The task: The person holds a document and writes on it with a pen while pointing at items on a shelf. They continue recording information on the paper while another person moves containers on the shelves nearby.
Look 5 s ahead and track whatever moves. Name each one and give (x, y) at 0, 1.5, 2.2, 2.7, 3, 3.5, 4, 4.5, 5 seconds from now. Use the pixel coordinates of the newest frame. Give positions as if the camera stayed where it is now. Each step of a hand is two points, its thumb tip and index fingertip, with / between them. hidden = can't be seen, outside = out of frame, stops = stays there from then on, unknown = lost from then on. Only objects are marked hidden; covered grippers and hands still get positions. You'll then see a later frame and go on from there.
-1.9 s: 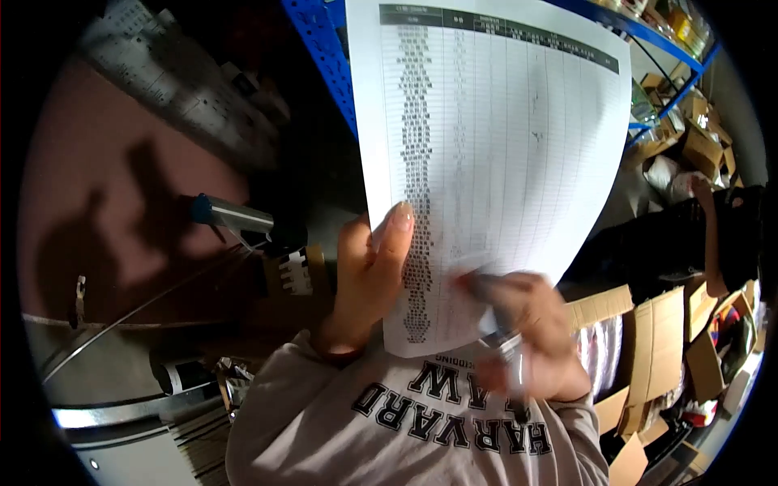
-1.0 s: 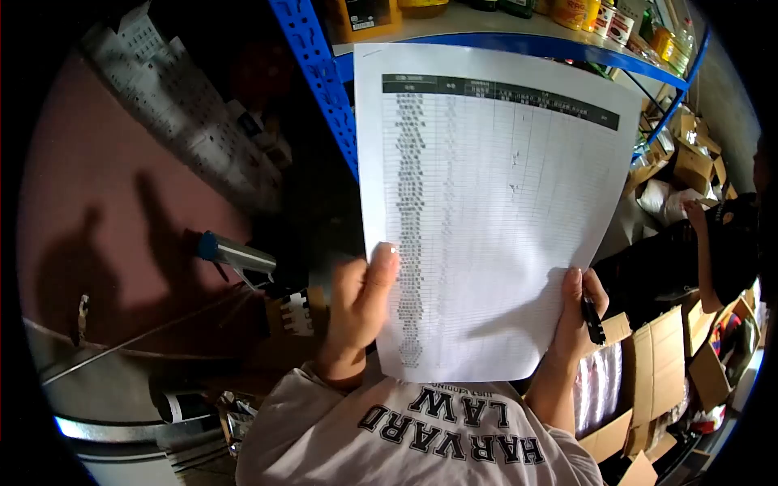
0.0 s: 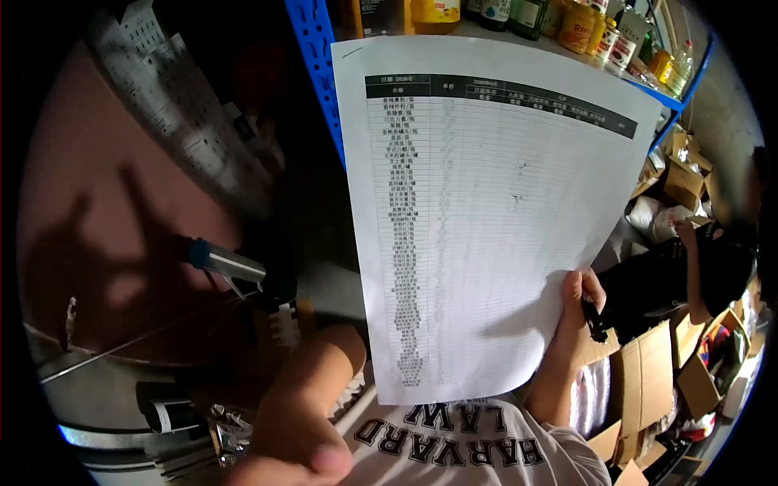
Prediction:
white printed inventory sheets: (484, 225) (504, 273) (553, 279) (580, 258) (603, 247) (610, 243) (593, 231) (588, 236) (598, 243)
black pen: (593, 320) (554, 351) (597, 350) (627, 344) (646, 341) (648, 332) (638, 329) (627, 326) (633, 337)
left hand: outside (441, 298)/(433, 312) (559, 448)/(631, 390) outside (503, 293)/(512, 280) (538, 291)/(526, 306) (512, 277)/(505, 286) (514, 266)/(499, 282) (523, 280)/(506, 298)
right hand: (575, 270)/(562, 285) (550, 320)/(547, 332) (591, 321)/(584, 331) (622, 309)/(612, 318) (641, 306)/(630, 305) (642, 298)/(632, 296) (631, 290)/(621, 290) (626, 289)/(617, 297) (632, 299)/(623, 314)

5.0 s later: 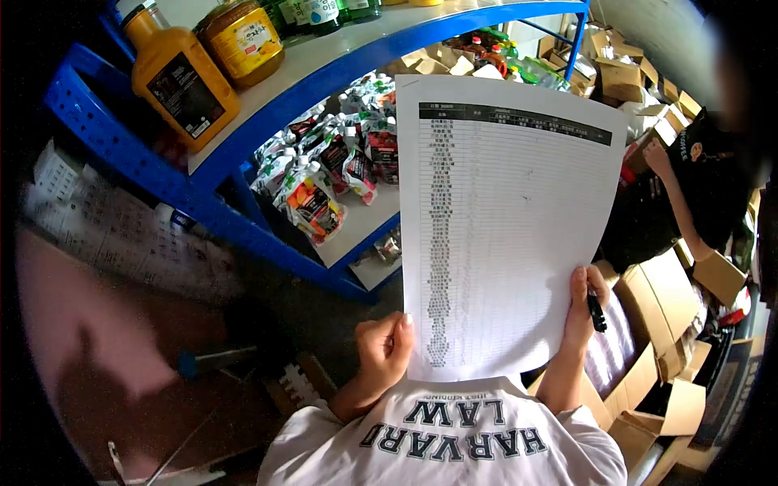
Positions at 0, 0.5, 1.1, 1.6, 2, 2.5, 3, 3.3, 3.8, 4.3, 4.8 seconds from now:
white printed inventory sheets: (498, 228) (507, 225) (518, 233) (520, 238) (522, 240) (521, 237) (518, 235) (517, 236) (518, 239) (519, 242) (522, 247)
black pen: (596, 311) (599, 310) (604, 320) (605, 328) (606, 328) (606, 327) (604, 325) (605, 325) (604, 328) (604, 330) (605, 334)
left hand: (408, 317)/(401, 339) (411, 318)/(406, 335) (421, 323)/(412, 343) (423, 326)/(414, 345) (424, 330)/(419, 345) (423, 327)/(417, 345) (420, 325)/(413, 343) (420, 327)/(415, 343) (421, 329)/(415, 346) (422, 333)/(416, 349) (424, 338)/(415, 356)
right hand: (577, 268)/(573, 288) (581, 266)/(574, 278) (591, 278)/(582, 287) (593, 286)/(584, 294) (595, 287)/(585, 297) (594, 284)/(584, 293) (592, 282)/(582, 293) (591, 283)/(583, 295) (591, 287)/(582, 295) stops

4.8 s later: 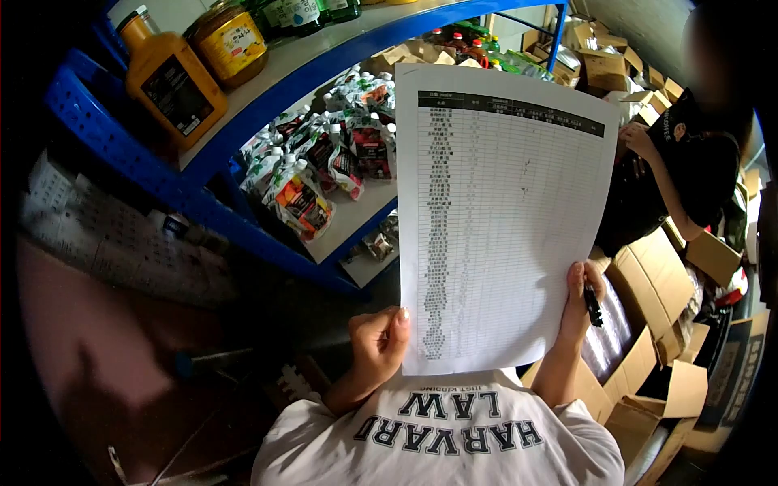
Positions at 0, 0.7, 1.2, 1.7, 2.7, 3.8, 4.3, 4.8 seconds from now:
white printed inventory sheets: (497, 220) (493, 223) (494, 223) (497, 225) (491, 220) (506, 212) (488, 210) (469, 224)
black pen: (592, 305) (593, 305) (594, 306) (595, 307) (590, 296) (599, 295) (583, 304) (571, 328)
left hand: (404, 311)/(398, 332) (404, 319)/(398, 339) (403, 322)/(396, 344) (407, 322)/(399, 344) (407, 314)/(400, 336) (414, 299)/(408, 322) (380, 293)/(376, 313) (357, 301)/(351, 321)
right hand: (576, 262)/(568, 273) (574, 263)/(566, 273) (575, 264)/(569, 276) (577, 265)/(569, 277) (571, 257)/(564, 267) (582, 254)/(574, 266) (564, 257)/(556, 269) (555, 278)/(545, 295)

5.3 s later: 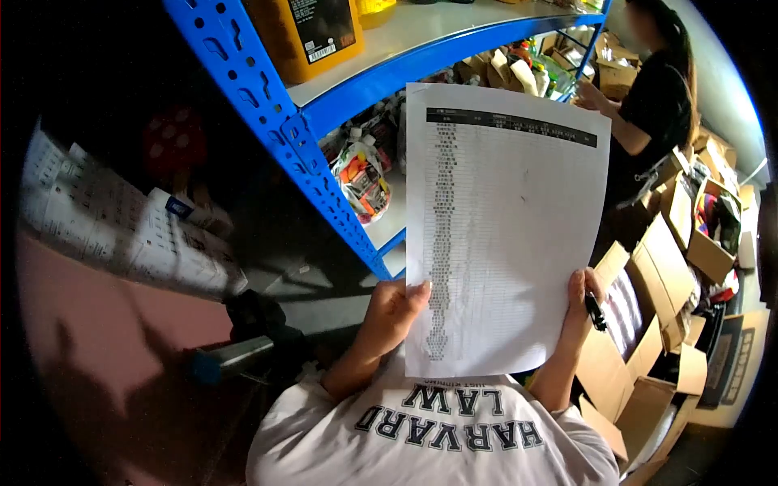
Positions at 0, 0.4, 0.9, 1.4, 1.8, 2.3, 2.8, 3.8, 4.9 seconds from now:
white printed inventory sheets: (500, 231) (467, 247) (480, 225) (575, 239) (583, 254) (542, 248) (552, 250) (564, 249) (555, 237)
black pen: (594, 310) (575, 309) (581, 289) (637, 282) (654, 251) (643, 230) hidden hidden hidden
left hand: (424, 286)/(419, 308) (411, 308)/(415, 299) (435, 279)/(437, 267) (548, 267)/(543, 263) (570, 286)/(564, 281) (547, 300)/(542, 296) (557, 304)/(548, 293) (568, 300)/(561, 288) (551, 286)/(546, 280)
right hand: (576, 270)/(567, 280) (550, 272)/(545, 284) (555, 253)/(549, 262) (622, 257)/(623, 276) (660, 238)/(644, 226) (657, 223)/(629, 235) (659, 241)/(637, 256) (638, 273)/(613, 282) (606, 235)/(603, 240)

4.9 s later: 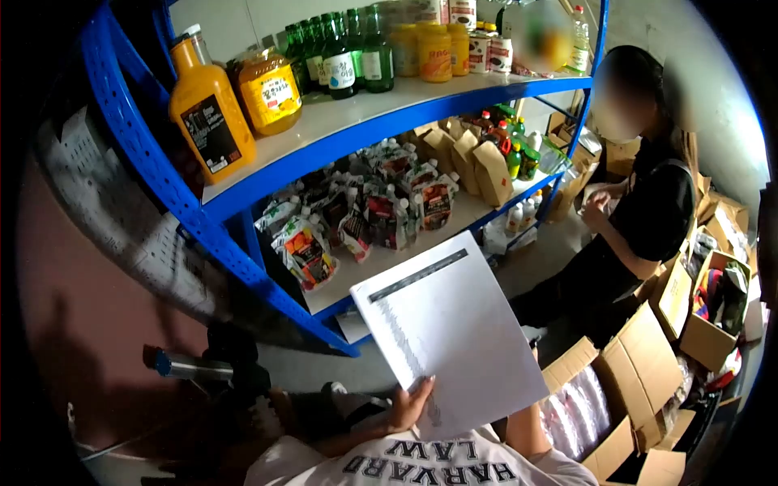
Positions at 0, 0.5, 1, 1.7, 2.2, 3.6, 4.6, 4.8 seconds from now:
white printed inventory sheets: (450, 335) (436, 351) (422, 355) (423, 339) (435, 351) (411, 309) (404, 319) (410, 325)
black pen: hidden (517, 341) (505, 339) (503, 345) (511, 361) (511, 350) (521, 372) (528, 380)
left hand: (430, 382)/(430, 376) (401, 378)/(403, 375) (390, 380)/(395, 374) (391, 371)/(393, 370) (392, 368)/(398, 381) (346, 336)/(354, 353) (327, 347)/(334, 370) (328, 357)/(331, 379)
right hand: (518, 339)/(513, 344) (485, 345)/(484, 341) (463, 354)/(470, 336) (491, 342)/(483, 334) (488, 358)/(490, 338) (487, 335)/(484, 343) (500, 353)/(492, 357) (507, 361)/(498, 364)

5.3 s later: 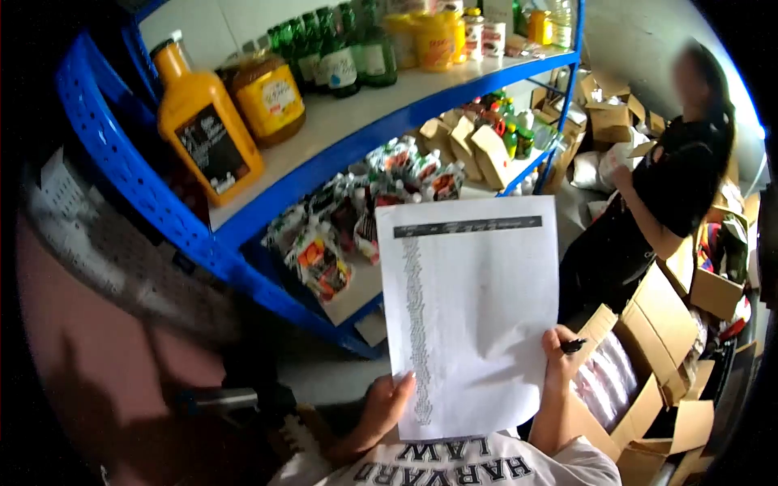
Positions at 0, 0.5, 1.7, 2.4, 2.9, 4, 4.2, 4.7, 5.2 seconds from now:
white printed inventory sheets: (469, 316) (466, 305) (486, 300) (456, 271) (450, 275) (426, 265) (437, 261) (455, 277) (468, 292)
black pen: (571, 346) (579, 337) (584, 334) hidden hidden (566, 322) (580, 323) (583, 335) (546, 325)
left hand: (409, 376)/(412, 387) (410, 380)/(404, 381) (439, 373)/(439, 368) (420, 367)/(423, 361) (417, 369)/(420, 365) (401, 344)/(398, 334) (404, 335)/(404, 332) (425, 328)/(421, 334) (450, 345)/(446, 343)
right hand: (550, 331)/(547, 347) (552, 321)/(546, 332) (566, 320)/(555, 335) (597, 334)/(567, 334) (597, 339)/(562, 342) (587, 320)/(552, 322) (578, 304)/(571, 286) (579, 321)/(564, 299) (545, 362)/(540, 318)

